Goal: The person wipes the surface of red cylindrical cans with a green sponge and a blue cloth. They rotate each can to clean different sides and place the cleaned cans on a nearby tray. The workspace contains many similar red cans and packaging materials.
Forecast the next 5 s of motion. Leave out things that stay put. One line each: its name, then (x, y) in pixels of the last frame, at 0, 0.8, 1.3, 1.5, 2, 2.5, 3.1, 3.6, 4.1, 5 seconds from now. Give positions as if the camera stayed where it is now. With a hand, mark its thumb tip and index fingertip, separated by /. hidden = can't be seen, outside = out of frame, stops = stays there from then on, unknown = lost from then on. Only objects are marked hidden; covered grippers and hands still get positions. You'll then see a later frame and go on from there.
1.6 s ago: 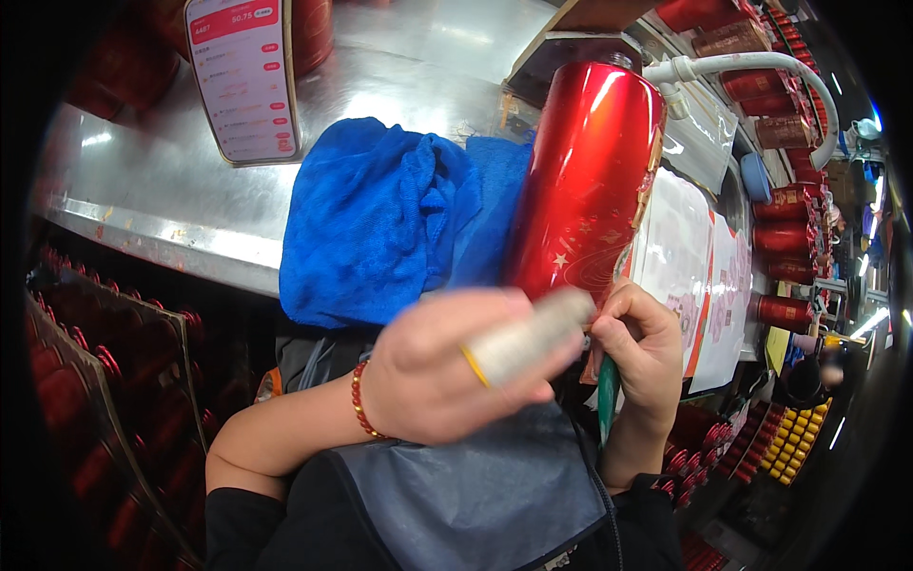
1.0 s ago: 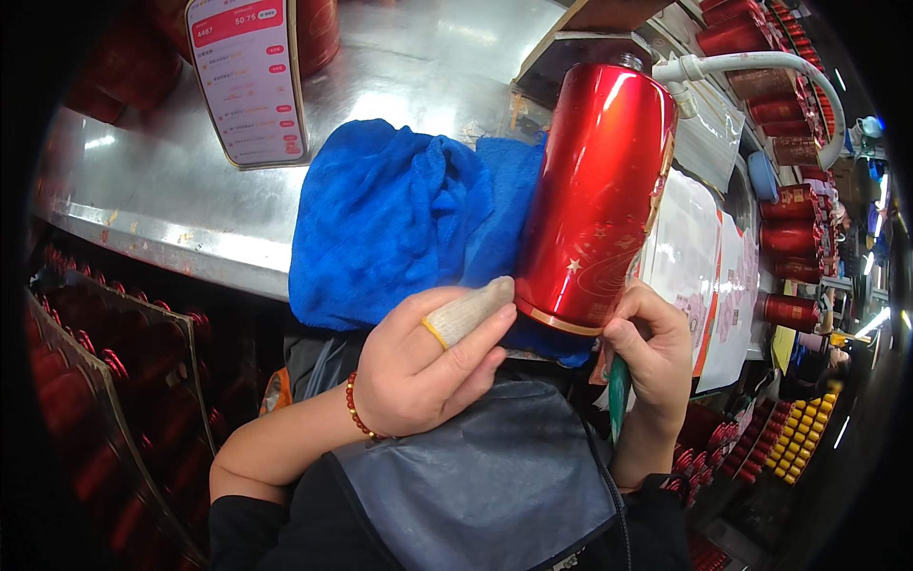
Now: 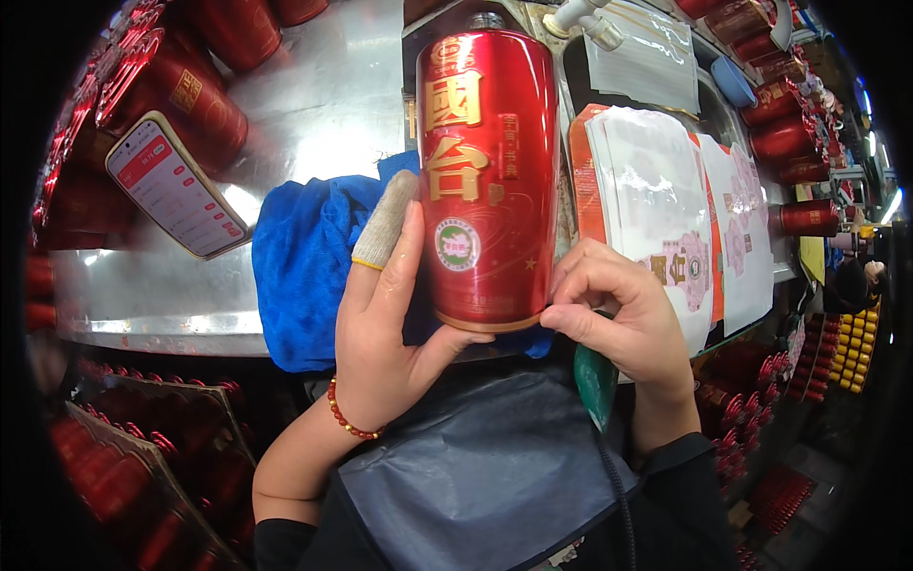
thin gold strip: (489, 327) (506, 323) (489, 328) (485, 328) (487, 329) (489, 329) (510, 323) (510, 325) (489, 329) (488, 326)
left hand: (486, 323)/(423, 198) (492, 309)/(504, 238) (467, 311)/(417, 204) (456, 323)/(415, 232) (507, 344)/(537, 317) (471, 308)/(430, 210) (483, 369)/(500, 347) (499, 318)/(438, 200) (516, 343)/(442, 203) (467, 323)/(393, 190)
right hand: (541, 319)/(558, 318) (545, 318)/(564, 318) (545, 312)/(562, 312) (539, 312)/(557, 312) (538, 312)/(552, 311) (541, 315)/(559, 314) (533, 314)/(550, 317) (552, 313)/(564, 317) (541, 307)/(554, 312) (524, 329)/(527, 229)

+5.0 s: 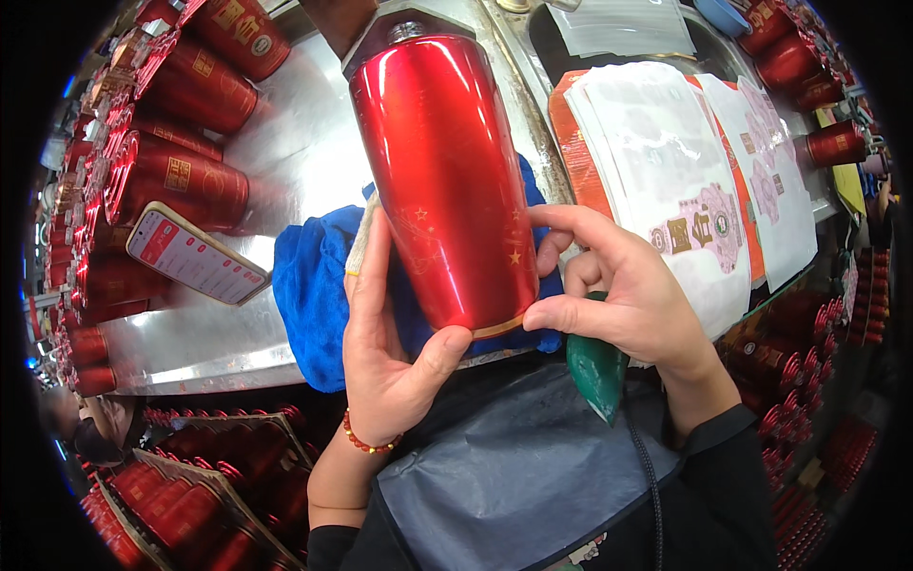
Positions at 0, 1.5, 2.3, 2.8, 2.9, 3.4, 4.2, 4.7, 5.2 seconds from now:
green scraper pad: (596, 368) (593, 367) (595, 364) (618, 252) (594, 233) (580, 197) (554, 137) (560, 179) (527, 203)
thin gold strip: (494, 328) (497, 328) (495, 329) (490, 323) (494, 318) (498, 315) stops
left hand: (472, 329)/(379, 214) (489, 331)/(379, 203) (468, 374)/(500, 364) (461, 324)/(365, 219) (470, 317)/(367, 211) unknown
right hand: (531, 325)/(522, 222) (521, 329)/(516, 221) (522, 330)/(514, 223) (525, 191)/(517, 120) (490, 180)/(485, 116) unknown

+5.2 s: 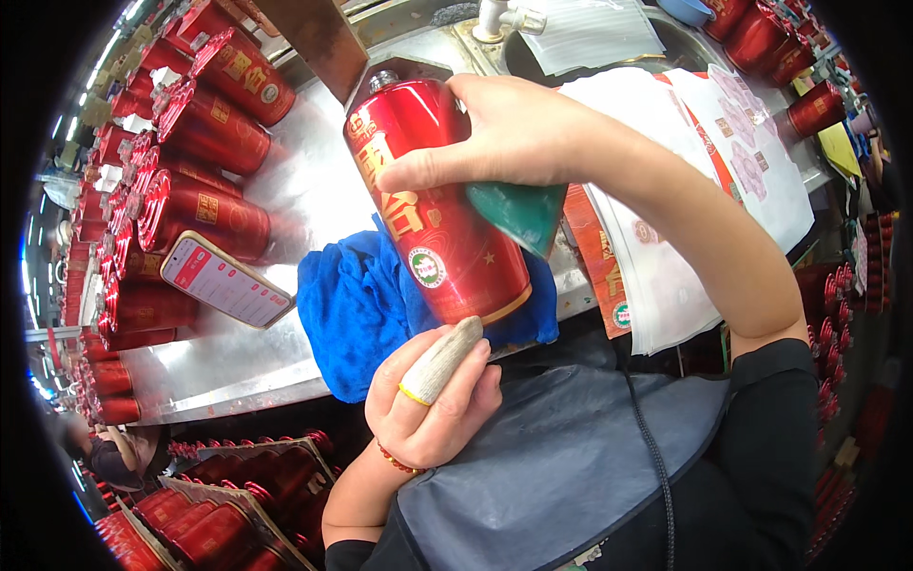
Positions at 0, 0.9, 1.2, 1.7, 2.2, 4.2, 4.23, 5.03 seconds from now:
green scraper pad: (519, 213) (513, 224) (534, 158) (524, 187) (602, 347) (596, 358) (596, 359) (595, 348)
thin gold strip: (504, 310) (499, 311) (502, 309) (501, 309) (483, 324) (495, 320) (495, 321) (483, 324)
left hand: (477, 364)/(484, 342) (476, 369)/(481, 344) (479, 367)/(484, 340) (478, 368)/(484, 342) (458, 324)/(382, 246) (479, 322)/(383, 239) (478, 322)/(382, 239) (488, 327)/(372, 234)
right hand: (391, 191)/(442, 119) (393, 198)/(437, 124) (426, 160)/(426, 139) (398, 174)/(426, 135) (512, 308)/(506, 205) (517, 317)/(499, 211) (517, 316)/(499, 211) (514, 302)/(495, 213)

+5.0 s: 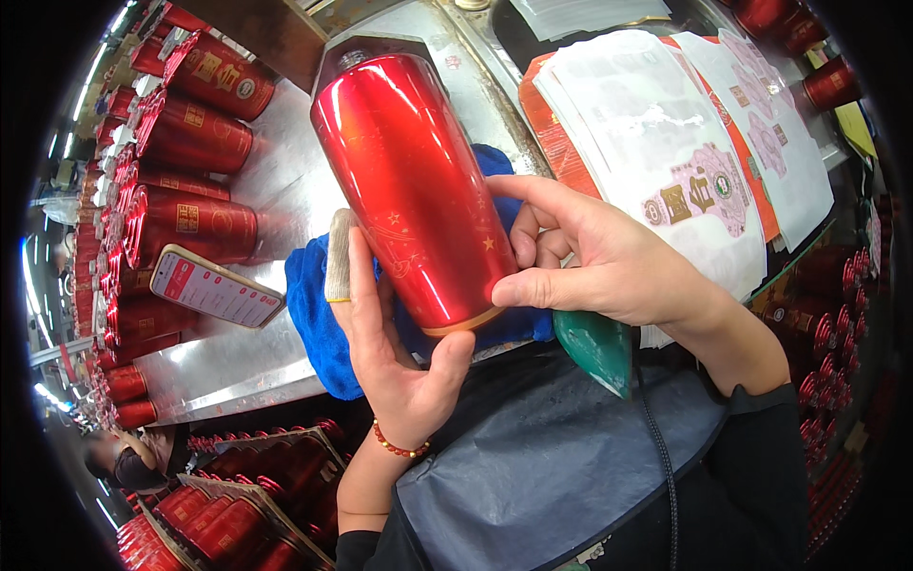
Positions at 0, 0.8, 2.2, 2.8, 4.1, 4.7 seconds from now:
red bottle with gold lettering: (414, 188) (419, 188) (423, 187) (419, 187) (432, 185) (420, 188)
green scraper pad: (595, 345) (624, 271) (535, 138) (532, 152) (549, 121) (536, 119)
thin gold strip: (471, 323) (483, 319) (504, 305) stops
left hand: (476, 325)/(349, 232) (452, 373)/(409, 330) (484, 363)/(479, 343) (479, 364)/(474, 342) (478, 369)/(471, 341) (482, 367)/(479, 340)
right hand: (502, 299)/(483, 198) (512, 210)/(493, 143) (392, 145)/(415, 114) (368, 150)/(424, 101) (425, 116)/(431, 114) (387, 136)/(411, 116)

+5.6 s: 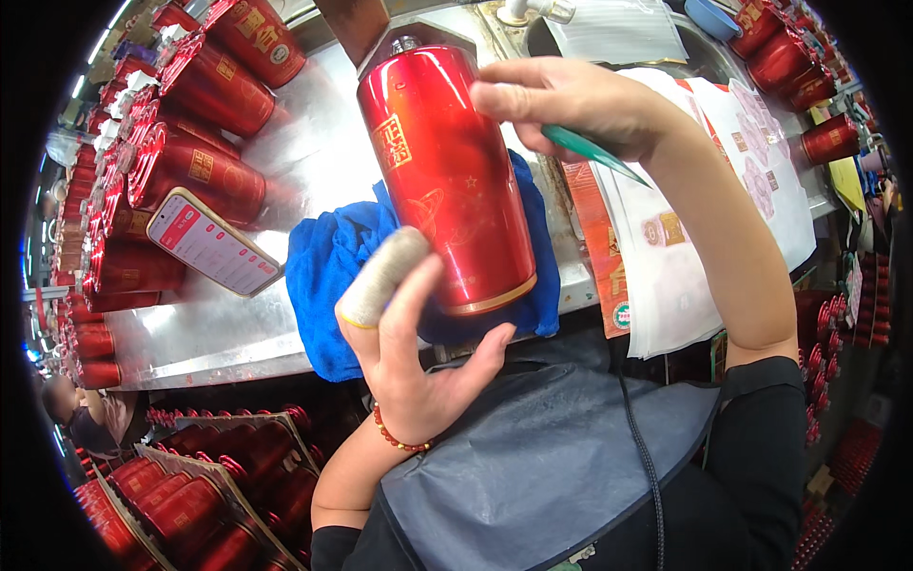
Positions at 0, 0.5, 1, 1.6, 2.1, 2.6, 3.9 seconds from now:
green scraper pad: (589, 151) (599, 205) (570, 219) (584, 200) (574, 203) (600, 199) (615, 148)
thin gold strip: (494, 303) (494, 308) (484, 309) (492, 308) (492, 308) (491, 307) (531, 293)
left hand: (499, 322)/(441, 261) (486, 321)/(400, 235) (518, 330)/(391, 216) (475, 331)/(422, 273) (483, 343)/(520, 323) (486, 309)/(424, 250) (501, 337)/(504, 302)
right hand: (453, 115)/(462, 93) (476, 157)/(477, 97) (448, 174)/(450, 106) (470, 157)/(462, 125) (454, 158)/(446, 125) (490, 142)/(482, 120) (591, 65)/(551, 106)

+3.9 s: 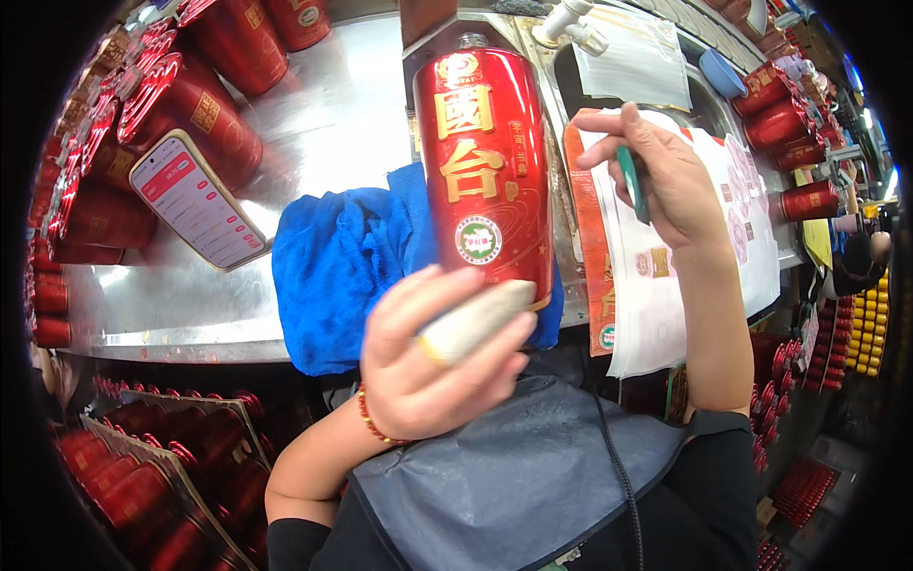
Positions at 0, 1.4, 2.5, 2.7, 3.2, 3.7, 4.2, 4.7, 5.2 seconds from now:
red bottle with gold lettering: (485, 177) (496, 182) (500, 191) (505, 192) (487, 177) (484, 180) (480, 182) (489, 178) (480, 178)
green scraper pad: (632, 183) (576, 162) (545, 137) (497, 338) (522, 319) (578, 180) (527, 250) (630, 295) (642, 281)
thin gold strip: (541, 304) (510, 319) (509, 328) hidden hidden hidden (491, 311) (501, 305) (490, 308)
left hand: (502, 344)/(518, 310) (514, 303)/(429, 175) (525, 311)/(435, 188) (521, 309)/(436, 185) (520, 301)/(447, 168) unknown
right hand: (631, 104)/(579, 131) (600, 184)/(576, 133) (586, 159)/(546, 114) (557, 310)/(514, 294) (568, 341)/(538, 314) (568, 190)/(569, 153) (555, 290)/(535, 260) (630, 300)/(635, 247) (670, 244)/(638, 235)

